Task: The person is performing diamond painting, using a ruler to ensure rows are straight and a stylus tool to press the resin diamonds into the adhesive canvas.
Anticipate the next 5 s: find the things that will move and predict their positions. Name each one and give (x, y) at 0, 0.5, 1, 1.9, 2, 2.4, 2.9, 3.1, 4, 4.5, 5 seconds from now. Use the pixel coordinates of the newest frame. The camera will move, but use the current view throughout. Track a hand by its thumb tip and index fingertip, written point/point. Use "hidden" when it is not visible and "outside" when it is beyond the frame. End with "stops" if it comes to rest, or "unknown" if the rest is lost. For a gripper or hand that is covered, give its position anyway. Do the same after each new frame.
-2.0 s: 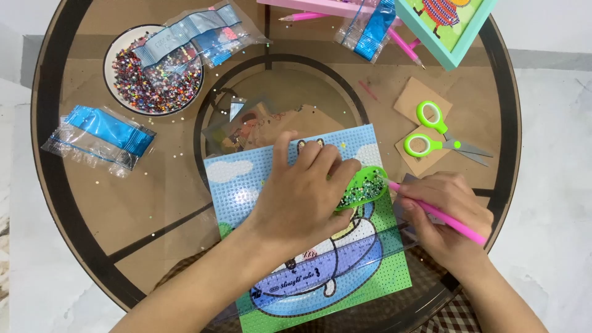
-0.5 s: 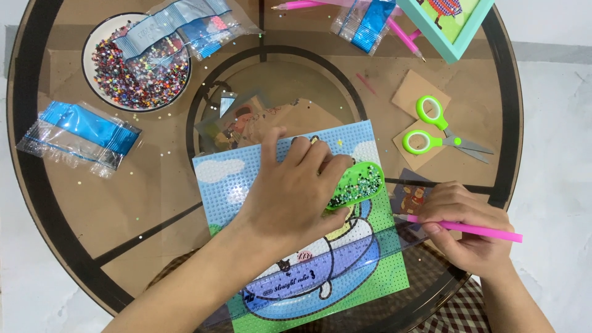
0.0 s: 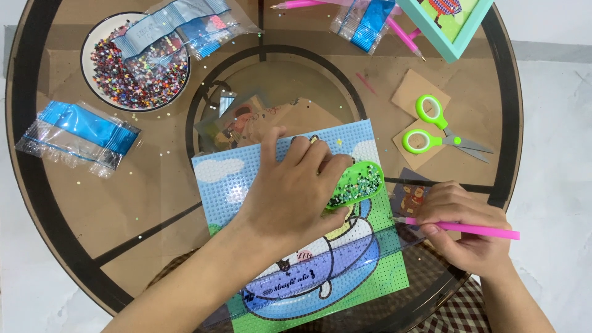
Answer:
pink stylus pen: (458, 228) (455, 226) (448, 229) (442, 242) (443, 242) (458, 230) (447, 235) (445, 238) (452, 230) (448, 232) (488, 250)
green bead tray: (353, 186) (352, 185) (351, 186) (349, 186) (350, 187) (349, 187) (351, 187) (350, 187) (352, 187) (351, 190) (314, 155)
translucent purple ruler: (310, 273) (310, 273) (310, 273) (310, 273) (310, 273) (310, 273) (310, 273) (310, 273) (310, 273) (310, 273) (321, 269)
left hand: (348, 207)/(341, 167) (347, 206)/(340, 165) (347, 207)/(338, 167) (345, 209)/(337, 166) (346, 212)/(337, 167) (345, 212)/(337, 169) (346, 214)/(337, 169) (346, 213)/(336, 168) (348, 213)/(340, 168) (347, 214)/(341, 171) (314, 179)/(305, 131)
right hand: (421, 226)/(418, 224) (419, 224)/(415, 223) (413, 228)/(407, 226) (403, 240)/(394, 230) (403, 239)/(395, 228) (423, 229)/(410, 223) (411, 234)/(400, 227) (407, 238)/(396, 229) (417, 227)/(405, 217) (412, 231)/(399, 220) (444, 264)/(450, 260)

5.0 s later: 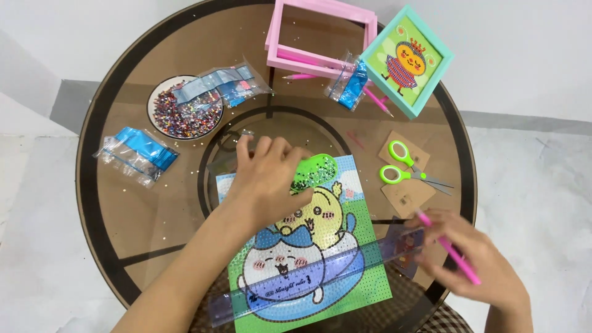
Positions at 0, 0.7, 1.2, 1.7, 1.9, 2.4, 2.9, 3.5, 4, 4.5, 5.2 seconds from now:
pink stylus pen: (448, 246) (408, 234) (435, 257) (381, 161) (371, 158) (365, 167) (363, 168) (394, 172) (420, 218) (408, 216) (452, 216)
translucent purple ruler: (317, 274) (304, 248) (313, 275) (313, 270) (313, 270) (313, 270) (313, 270) (313, 270) (313, 270) (313, 270) (316, 264)
left hand: (313, 190)/(306, 155) (326, 254)/(337, 165) (311, 199)/(296, 149) (313, 196)/(306, 162) (315, 194)/(304, 163) (317, 193)/(308, 161) (317, 198)/(311, 162) (311, 196)/(310, 161) (310, 189)/(308, 158) (309, 189)/(309, 157) (315, 190)/(310, 156)
right hand: (417, 262)/(421, 256) (393, 244)/(379, 230) (413, 266)/(398, 255) (348, 166)/(340, 153) (345, 164)/(336, 161) (339, 167)/(332, 166) (338, 168)/(331, 168) (359, 171)/(352, 168) (392, 214)/(381, 218) (382, 213)/(374, 217) (428, 203)/(415, 199)

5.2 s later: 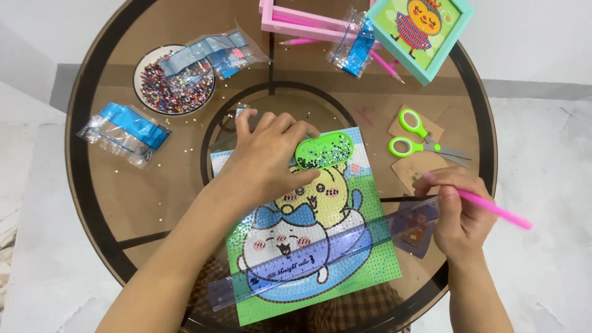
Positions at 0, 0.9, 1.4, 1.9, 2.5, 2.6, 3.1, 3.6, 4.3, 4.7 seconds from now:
pink stylus pen: (476, 200) (436, 179) (477, 246) (456, 209) (433, 168) (389, 137) (361, 151) (361, 153) (378, 131) (446, 165)
green bead tray: (324, 151) (314, 160) (314, 160) (314, 160) (311, 159) (312, 159) (314, 159) stops
translucent purple ruler: (323, 254) (317, 233) (318, 256) (314, 254) stops
left hand: (320, 174)/(315, 136) (333, 239)/(347, 134) (342, 245)/(347, 123) (341, 190)/(323, 93) (308, 186)/(297, 131) (305, 188)/(297, 139) (307, 182)/(305, 140) (306, 183)/(308, 141) (305, 181)/(306, 141) (312, 180)/(311, 140)
right hand: (448, 186)/(433, 181) (395, 183)/(422, 164) (462, 234)/(443, 211) outside (406, 137)/(394, 141) (375, 131)/(370, 129) (334, 154)/(330, 149) (333, 154)/(330, 152) (351, 139)/(340, 140) (425, 171)/(409, 175)

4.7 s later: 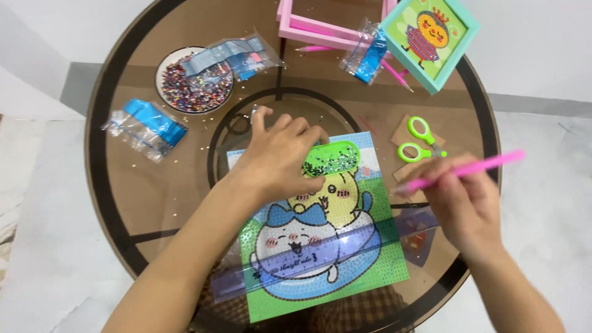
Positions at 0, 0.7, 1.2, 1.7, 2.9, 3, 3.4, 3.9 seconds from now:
pink stylus pen: (460, 171) (431, 216) (437, 219) (455, 222) (487, 218) (445, 168) (384, 153) (379, 157)
left hand: (327, 182)/(325, 144) (325, 180)/(324, 141) (325, 181)/(325, 141) (348, 230)/(354, 138) (318, 187)/(316, 144) stops
right hand: (439, 177)/(423, 180) (408, 215)/(398, 214) (420, 217)/(410, 215) (422, 224)/(438, 219) (443, 196)/(425, 181) (401, 163)/(387, 146) (351, 158)/(350, 153) (346, 161)/(348, 155)

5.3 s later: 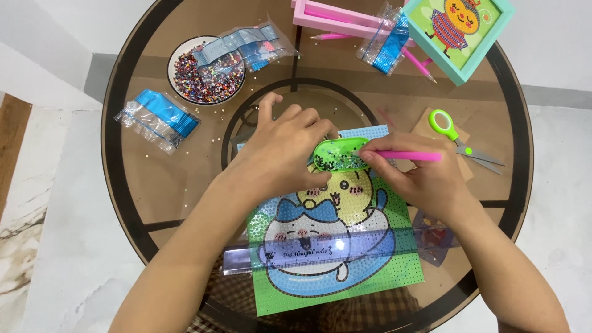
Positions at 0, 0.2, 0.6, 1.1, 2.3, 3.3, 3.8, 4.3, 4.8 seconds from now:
pink stylus pen: (400, 155) (395, 158) (398, 157) (481, 225) (452, 215) (498, 272) outside (414, 140) (407, 146)
right hand: (363, 158)/(364, 152) (360, 162)/(360, 154) (364, 161)/(362, 152) (441, 219)/(428, 218) (420, 210)/(411, 205) unknown

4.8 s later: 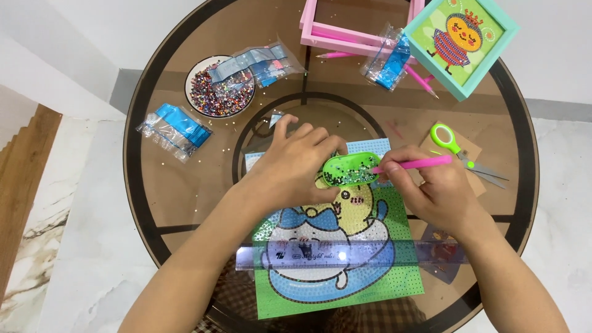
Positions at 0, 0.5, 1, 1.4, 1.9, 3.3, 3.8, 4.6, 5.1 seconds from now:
pink stylus pen: (412, 165) (402, 172) (398, 175) (399, 175) (399, 175) (428, 178) (441, 214) (439, 211) (498, 265)
green bead tray: (351, 169) (349, 169) (349, 170) (350, 169) (350, 170) (349, 169) (349, 168) (348, 167) (341, 159)
translucent purple ruler: (349, 255) (349, 255) (349, 255) (349, 255) (349, 255) (349, 255) (349, 255) (349, 255) (365, 253)
left hand: (337, 194)/(340, 152) (336, 194)/(339, 150) (336, 195)/(339, 150) (335, 194)/(340, 151) (335, 195)/(340, 151) (337, 194)/(339, 153) (338, 193)/(339, 151) (338, 193)/(339, 152) (335, 187)/(330, 139)
right hand: (387, 164)/(380, 170) (379, 171)/(371, 172) (375, 172)/(366, 173) (377, 173)/(367, 172) (377, 173)/(368, 173) (404, 181)/(390, 182) (417, 212)/(403, 206) (422, 213)/(409, 207) (457, 288)/(469, 282)

